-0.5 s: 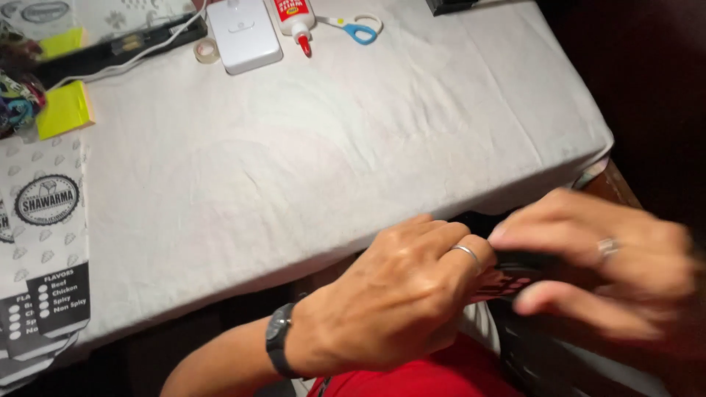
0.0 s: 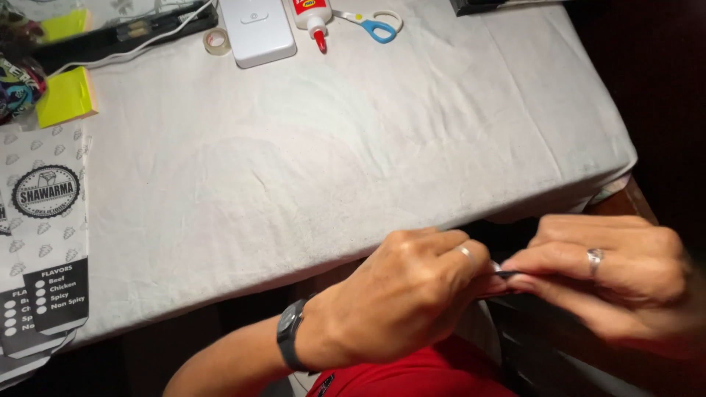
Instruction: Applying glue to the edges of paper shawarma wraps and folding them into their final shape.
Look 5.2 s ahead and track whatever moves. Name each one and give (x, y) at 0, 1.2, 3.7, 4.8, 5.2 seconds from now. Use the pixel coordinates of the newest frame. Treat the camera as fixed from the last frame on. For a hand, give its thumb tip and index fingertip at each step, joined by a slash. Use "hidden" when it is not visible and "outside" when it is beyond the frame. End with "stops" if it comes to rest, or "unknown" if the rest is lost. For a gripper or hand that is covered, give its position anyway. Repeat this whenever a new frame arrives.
stack of folded shawarma wraps: (503, 276) (454, 165) outside hidden hidden
fanned pile of paper shawarma wraps: (9, 270) (9, 270) hidden (14, 197) outside
printed paper shawarma wrap: (50, 221) (50, 221) hidden (53, 190) (104, 207)
left hand: (498, 280)/(454, 285) (326, 195)/(325, 153) (480, 31)/outside (6, 253)/outside outside
right hand: (513, 278)/(505, 266) (542, 159)/(518, 143) unknown

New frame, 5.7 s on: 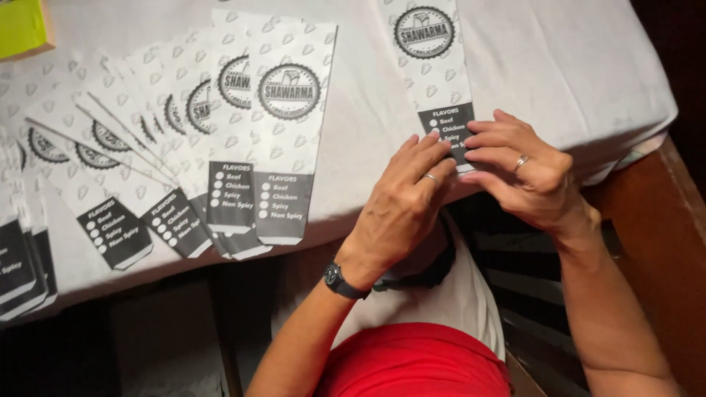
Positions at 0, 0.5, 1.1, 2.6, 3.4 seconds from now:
printed paper shawarma wrap: (431, 61) (462, 48) (475, 53) (658, 33) (658, 33)
printed paper shawarma wrap: (288, 124) (288, 124) (288, 124) (434, 55) (436, 63)
left hand: (445, 177)/(450, 163) (464, 155)/(460, 159) (440, 153)/(443, 141) (468, 166)/(470, 149) (481, 154)/(477, 145)
right hand: (460, 175)/(469, 155) (481, 153)/(490, 154) (493, 145)/(488, 131) (482, 163)/(488, 137) (490, 149)/(503, 143)

